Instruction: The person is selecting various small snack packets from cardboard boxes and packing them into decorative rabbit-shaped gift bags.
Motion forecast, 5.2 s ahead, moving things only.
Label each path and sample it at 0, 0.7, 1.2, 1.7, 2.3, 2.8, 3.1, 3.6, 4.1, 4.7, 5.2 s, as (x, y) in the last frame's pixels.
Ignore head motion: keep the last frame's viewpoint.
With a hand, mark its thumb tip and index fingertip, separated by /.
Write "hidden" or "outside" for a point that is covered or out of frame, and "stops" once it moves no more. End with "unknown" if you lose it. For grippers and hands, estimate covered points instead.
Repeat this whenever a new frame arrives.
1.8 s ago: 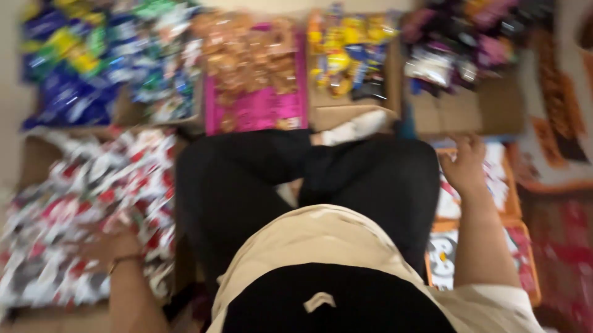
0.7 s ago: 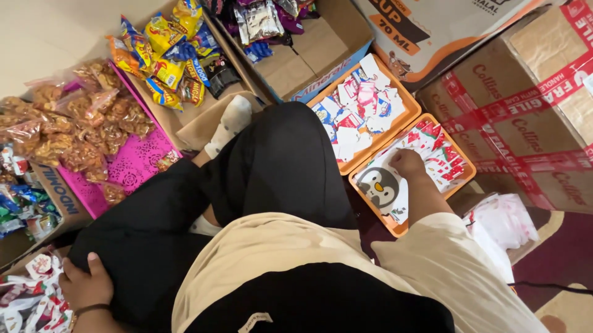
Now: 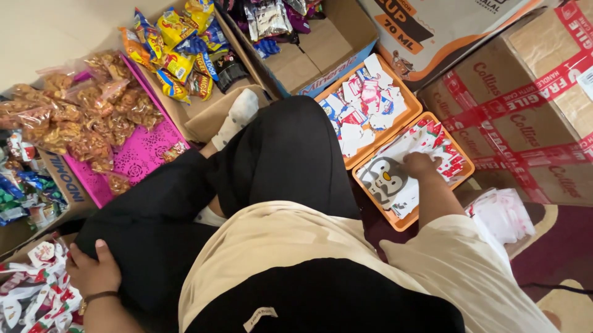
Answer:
penguin-print rabbit-ear gift bag: (389, 179) (335, 70) (183, 171) (166, 194) (156, 221) (155, 219) (172, 219) (156, 242) (121, 273) (110, 265) (109, 271)
clear packet of brown snacks: hidden hidden hidden hidden hidden hidden hidden hidden hidden (147, 98) (124, 78)
left hand: (98, 243)/(71, 247) (117, 219)/(74, 208) (190, 183)/(149, 158) (131, 194)/(125, 169) (123, 211)/(122, 174) (134, 213)/(140, 186) (148, 216)/(151, 193) (145, 234)/(148, 207) (105, 266)/(91, 238) (106, 276)/(87, 246) (104, 286)/(77, 256)
right hand: (398, 166)/(404, 167) (366, 61)/(364, 60) (196, 158)/(187, 145) (179, 170)/(182, 166) (175, 181)/(147, 161) (196, 220)/(180, 214) (220, 229)/(208, 210) (181, 271)/(181, 248) (174, 86)/(173, 82) (152, 98)/(131, 78) (137, 78)/(132, 56)

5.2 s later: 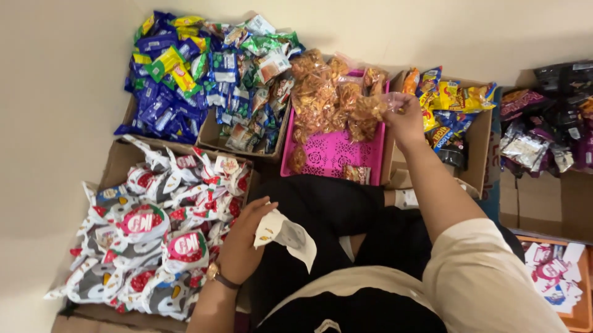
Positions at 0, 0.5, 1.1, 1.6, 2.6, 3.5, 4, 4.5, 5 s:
penguin-print rabbit-ear gift bag: (287, 235) (297, 249) (304, 256) (306, 263) (305, 268) (299, 253) (299, 256) (299, 223) (274, 189)
clear packet of brown snacks: (375, 106) (371, 149) (316, 264) (301, 262) hidden hidden hidden hidden hidden
left hand: (266, 237)/(277, 205) (267, 241)/(282, 218) (278, 239)/(286, 212) (287, 246)/(298, 216) (285, 247)/(304, 222) (288, 249)/(281, 208) (285, 227)/(283, 219) (283, 220)/(277, 184) (246, 135)/(230, 123)
right hand: (386, 113)/(395, 98) (397, 149)/(386, 147) (331, 276)/(325, 254) (315, 264)/(308, 265) (327, 264)/(305, 257) (328, 258)/(291, 253) (327, 256)/(293, 255) (311, 244)/(294, 226) (291, 203)/(272, 190)

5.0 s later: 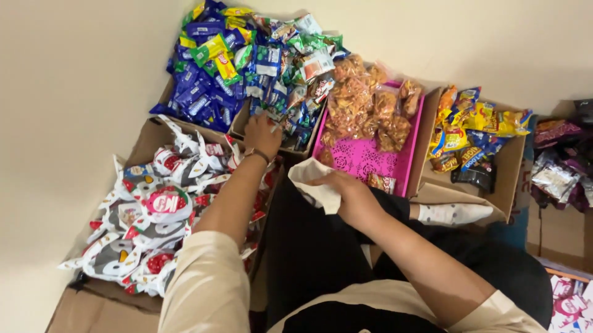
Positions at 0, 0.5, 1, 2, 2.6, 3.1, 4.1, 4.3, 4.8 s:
penguin-print rabbit-ear gift bag: (313, 182) (307, 184) (309, 197) (308, 236) (310, 249) (313, 239) (311, 238) (313, 250) (317, 249)
blue and green snack packet: hidden (256, 98) (270, 146) (301, 226) (301, 256) (305, 238) (306, 233) (307, 232) hidden
left hand: (280, 128)/(265, 113) (277, 106)/(267, 100) (258, 158)/(246, 137) (305, 239)/(294, 223) (311, 243)/(302, 200) (294, 227)/(309, 219) (302, 224)/(309, 217) (313, 239)/(309, 211) (310, 235)/(311, 218)
right hand: (328, 199)/(312, 183) (312, 203)/(301, 188) (311, 220)/(304, 204) (325, 261)/(309, 255) (327, 276)/(313, 272) (326, 269)/(314, 258) (337, 256)/(319, 251) (337, 265)/(317, 263) (343, 267)/(317, 255)

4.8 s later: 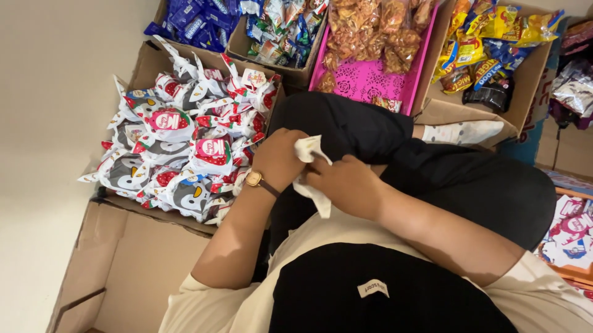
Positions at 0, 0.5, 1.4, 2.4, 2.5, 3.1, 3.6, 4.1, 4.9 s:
penguin-print rabbit-ear gift bag: (310, 171) (307, 168) (300, 153) (260, 75) (259, 73) (267, 95) (295, 138) (310, 166) (308, 164)
blue and green snack packet: hidden hidden (288, 144) (251, 67) (251, 66) (256, 88) (282, 130) hidden hidden
dark blue snack bar packet: hidden hidden hidden hidden hidden (162, 22) (211, 111) (305, 148) (304, 141)
left hand: (304, 157)/(306, 143) (299, 149)/(310, 138) (299, 157)/(273, 104) (219, 30)/(212, 36) (219, 29)/(211, 37) (173, 28)/(158, 25) (218, 127)/(209, 100) (297, 150)/(301, 141) (304, 147)/(302, 143)
right hand: (336, 187)/(310, 175) (340, 181)/(315, 169) (317, 164)/(303, 163) (273, 92)/(260, 81) (272, 91)/(259, 80) (279, 113)/(267, 103) (310, 154)/(296, 146) (326, 171)/(310, 166) (324, 174)/(310, 165)

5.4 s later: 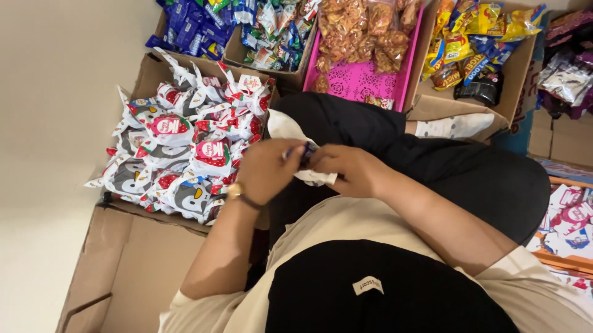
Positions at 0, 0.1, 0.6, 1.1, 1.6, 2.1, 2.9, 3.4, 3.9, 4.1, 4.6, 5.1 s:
penguin-print rabbit-ear gift bag: (306, 157) (301, 157) (316, 159) (316, 160) (330, 164) (341, 154) (348, 145) (358, 159) (361, 166) (350, 161) (343, 141) (353, 135)
dark blue snack bar packet: (305, 153) (297, 158) (308, 166) (314, 157) (327, 148) hidden hidden hidden hidden hidden hidden hidden
left hand: (300, 150)/(301, 148) (274, 146)/(281, 141) (301, 156)/(303, 149) (307, 143)/(299, 142) (306, 133)/(301, 131) (341, 141)/(333, 133) (343, 132)/(335, 138) (360, 148)/(344, 155) (368, 155)/(351, 160) (353, 148)/(338, 155) (341, 132)/(330, 136) (348, 125)/(342, 117)
right hand: (323, 179)/(316, 176) (327, 176)/(322, 174) (324, 174)/(322, 155) (329, 139)/(336, 136) (376, 121)/(365, 102) (349, 121)/(354, 124) (368, 116)/(365, 117) (444, 90)/(450, 87) (454, 116)/(468, 86) (531, 121)/(532, 112) (539, 218)/(541, 213) (504, 215)/(511, 212)

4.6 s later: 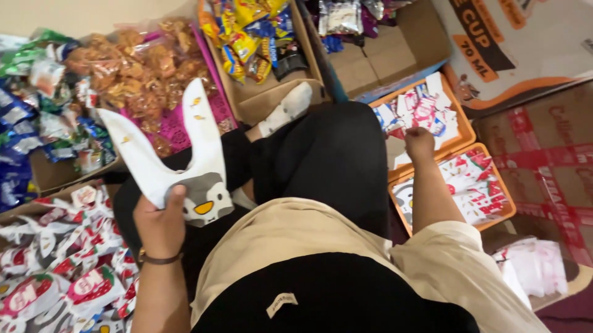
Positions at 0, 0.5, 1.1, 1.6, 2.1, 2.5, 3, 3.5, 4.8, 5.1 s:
penguin-print rabbit-ear gift bag: (193, 192) (196, 182) (193, 182) (181, 182) (200, 188) (197, 191) (194, 193) (193, 188) (204, 211) (207, 206)
dark blue snack bar packet: hidden hidden hidden hidden (198, 173) (204, 181) (201, 188) (196, 185) (198, 199) (202, 195)
pink and white gift tag: hidden hidden hidden (392, 136) (384, 88) (334, 97) (281, 139) (246, 137) (236, 171) (237, 184)
left hand: (185, 187)/(178, 196) (181, 179)/(175, 173) (179, 178)/(171, 171) (168, 172)/(162, 180) (206, 184)/(191, 188) (204, 194)/(181, 183) (197, 199)/(177, 186) (193, 196)/(173, 182) (211, 203)/(203, 187) (210, 202)/(201, 187)
right hand: (408, 136)/(407, 131) (382, 151)/(386, 145) (379, 143)/(378, 144) (405, 123)/(404, 120) (406, 62)/(412, 57) (336, 75)/(327, 46) (258, 117)/(239, 89) (243, 122)/(232, 111) (221, 151)/(214, 139) (232, 182)/(227, 165)

